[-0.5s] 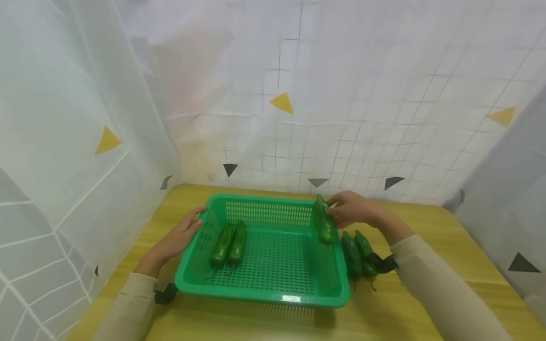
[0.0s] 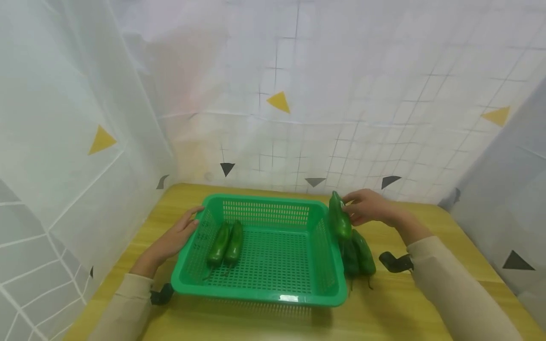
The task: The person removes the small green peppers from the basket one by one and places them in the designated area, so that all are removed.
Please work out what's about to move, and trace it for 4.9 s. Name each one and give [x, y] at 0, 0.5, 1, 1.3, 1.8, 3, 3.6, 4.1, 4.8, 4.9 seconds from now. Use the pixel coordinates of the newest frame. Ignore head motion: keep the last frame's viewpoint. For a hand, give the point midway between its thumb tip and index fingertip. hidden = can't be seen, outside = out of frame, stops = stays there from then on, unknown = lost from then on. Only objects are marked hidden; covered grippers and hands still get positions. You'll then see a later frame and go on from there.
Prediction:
small green pepper: [340, 218] [351, 219] [359, 226] [365, 233] [374, 240] [378, 253] stops
right hand: [346, 209] [358, 210] [368, 219] [374, 226] [382, 231] [386, 245] [390, 232] [378, 222] [365, 210] [362, 209]

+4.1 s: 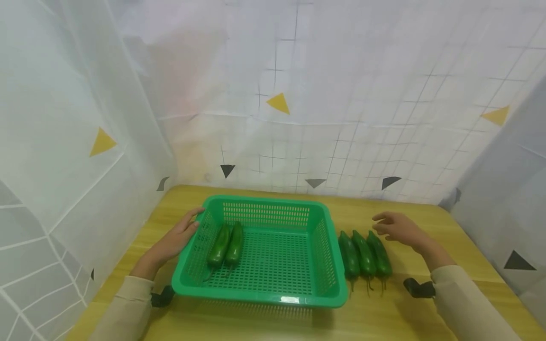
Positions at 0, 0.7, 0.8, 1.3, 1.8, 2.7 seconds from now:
right hand: [379, 223] [365, 211] [362, 209] [350, 204] [336, 198] [301, 191]

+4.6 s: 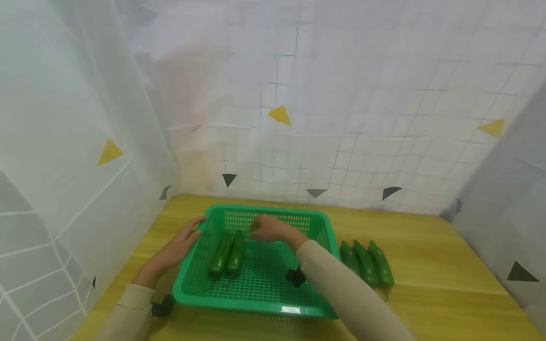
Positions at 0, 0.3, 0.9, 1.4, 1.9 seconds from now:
right hand: [254, 235] [250, 243] [249, 250] [252, 247] [254, 242]

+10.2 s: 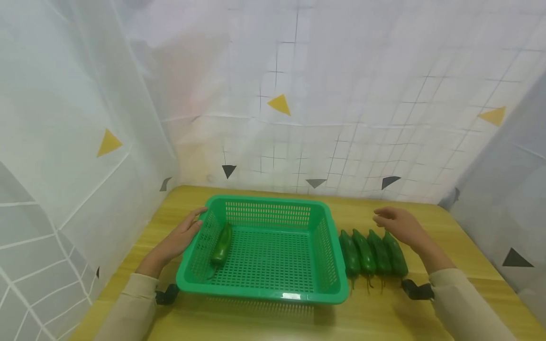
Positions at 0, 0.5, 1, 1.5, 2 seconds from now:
right hand: [379, 215] [363, 207] [352, 203] [339, 195] [324, 187]

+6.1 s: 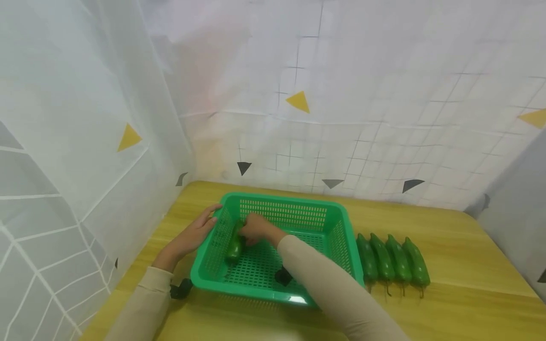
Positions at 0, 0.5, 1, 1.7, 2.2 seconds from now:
small green pepper: [235, 243] [239, 242] [245, 238] [258, 229] [269, 224]
right hand: [248, 235] [249, 234] [254, 230] [266, 221] [276, 215]

